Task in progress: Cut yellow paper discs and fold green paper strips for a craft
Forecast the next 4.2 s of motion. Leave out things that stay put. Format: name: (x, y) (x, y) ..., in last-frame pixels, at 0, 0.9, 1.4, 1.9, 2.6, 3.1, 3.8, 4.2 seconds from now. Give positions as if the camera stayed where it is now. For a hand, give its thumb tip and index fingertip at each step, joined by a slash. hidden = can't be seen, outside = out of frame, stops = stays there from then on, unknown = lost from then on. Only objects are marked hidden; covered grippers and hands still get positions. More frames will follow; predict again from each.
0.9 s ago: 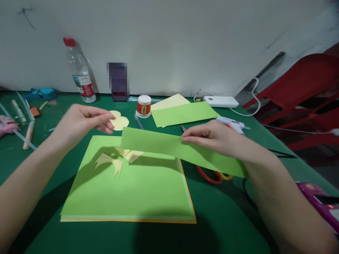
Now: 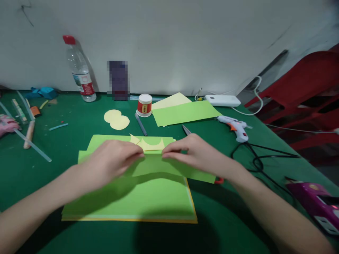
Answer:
long folded green paper strip: (151, 164) (129, 170) (135, 178) (132, 189) (129, 175) (133, 190) (128, 170) (139, 168)
left hand: (140, 156)/(138, 160) (149, 164)/(143, 171) (150, 165)/(143, 173) (149, 168)/(143, 174) (140, 155)/(135, 162) (148, 169)/(139, 177) (141, 154)/(140, 159) (149, 165)/(154, 167)
right hand: (164, 156)/(164, 161) (167, 151)/(164, 153) (166, 158)/(162, 163) (158, 164)/(154, 168) (188, 126)/(187, 131) (156, 167)/(153, 172) (174, 140)/(170, 138) (160, 165)/(161, 172)

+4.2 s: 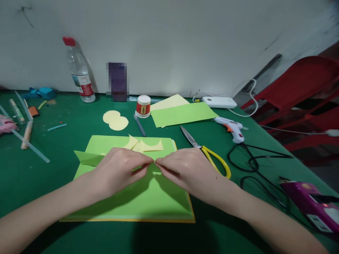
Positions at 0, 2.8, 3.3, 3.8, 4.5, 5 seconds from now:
long folded green paper strip: (138, 168) (151, 170) (164, 160) (180, 151) (162, 166) (176, 153)
left hand: (147, 165)/(152, 167) (141, 167)/(141, 170) unknown
right hand: (158, 166)/(159, 172) (159, 168)/(154, 159) (171, 157)/(167, 165) (187, 145)/(188, 155) (165, 161)/(163, 171) (181, 149)/(179, 158)

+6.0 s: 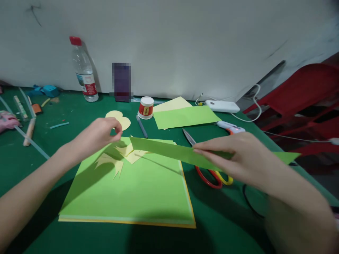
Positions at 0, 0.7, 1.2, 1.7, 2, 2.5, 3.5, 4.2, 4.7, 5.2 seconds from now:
long folded green paper strip: (191, 156) (163, 171) (189, 157) (161, 160) (161, 167) (158, 134) hidden (148, 174) (139, 156) (153, 168)
left hand: (123, 134)/(122, 136) (152, 166)/(153, 168) (127, 127)/(128, 128) (148, 161)/(151, 165) (153, 168)/(154, 171) (120, 139)/(119, 135) unknown
right hand: (199, 150)/(191, 157) (164, 168)/(161, 175) (192, 152)/(185, 158) (168, 154)/(163, 157) (168, 161)/(164, 167) (194, 130)/(190, 134) (205, 122)/(198, 124) (167, 164)/(164, 171) (197, 126)/(193, 126) (166, 167)/(164, 176)

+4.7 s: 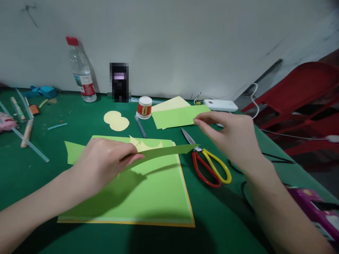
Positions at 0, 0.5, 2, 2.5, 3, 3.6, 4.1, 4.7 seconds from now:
long folded green paper strip: (137, 157) (151, 168) (167, 168) (148, 139) (156, 151) (164, 134) (155, 147) (150, 137)
left hand: (141, 157)/(129, 163) (147, 164)/(150, 167) (148, 179)/(164, 153) (132, 142)/(149, 135) (143, 157)/(148, 159) (126, 138)/(131, 127) (152, 165)/(158, 145) (139, 150)/(146, 136)
right hand: (195, 125)/(191, 125) (164, 167)/(163, 176) (178, 163)/(200, 166) (176, 128)/(161, 125) (159, 146)/(156, 144) (167, 143)/(164, 145) (153, 164)/(138, 180) (185, 150)/(185, 132)

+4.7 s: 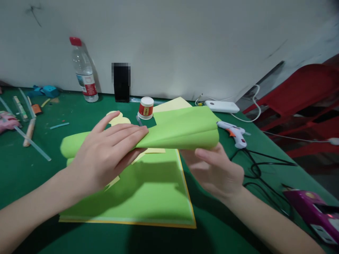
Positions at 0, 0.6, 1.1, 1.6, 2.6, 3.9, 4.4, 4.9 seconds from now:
long folded green paper strip: (154, 138) (132, 170) (129, 168) (117, 151) (140, 161) (166, 168) (166, 163) (170, 166)
left hand: (142, 150)/(149, 136) (145, 172)/(151, 173) (145, 169)/(150, 171) (134, 152)/(138, 153) (143, 161)/(143, 163) (138, 170)/(146, 162) (146, 174)/(156, 164) (146, 190)/(163, 171)
right hand: (189, 151)/(189, 133) (166, 172)/(162, 173) (173, 163)/(171, 168) (174, 160)/(165, 163) (157, 164)/(157, 156) (178, 173)/(163, 161) (188, 164)/(175, 158) (195, 163)/(181, 161)

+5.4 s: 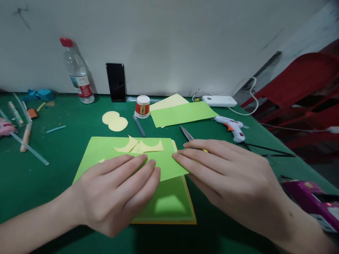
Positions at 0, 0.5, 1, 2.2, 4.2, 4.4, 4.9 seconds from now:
long folded green paper strip: (165, 167) (156, 150) (193, 192) (151, 163) (161, 162) (161, 170) (149, 153)
left hand: (140, 190)/(160, 175) (125, 149)/(134, 146) (139, 161)/(146, 158) (124, 158)/(129, 155) (137, 165)/(140, 168) (139, 173)/(144, 177) (128, 166)/(130, 162)
right hand: (191, 162)/(177, 161) (175, 155)/(168, 153) (162, 168)/(161, 177) (169, 170)/(156, 159) (163, 160)/(155, 159) (157, 167)/(153, 170) (176, 142)/(172, 147)

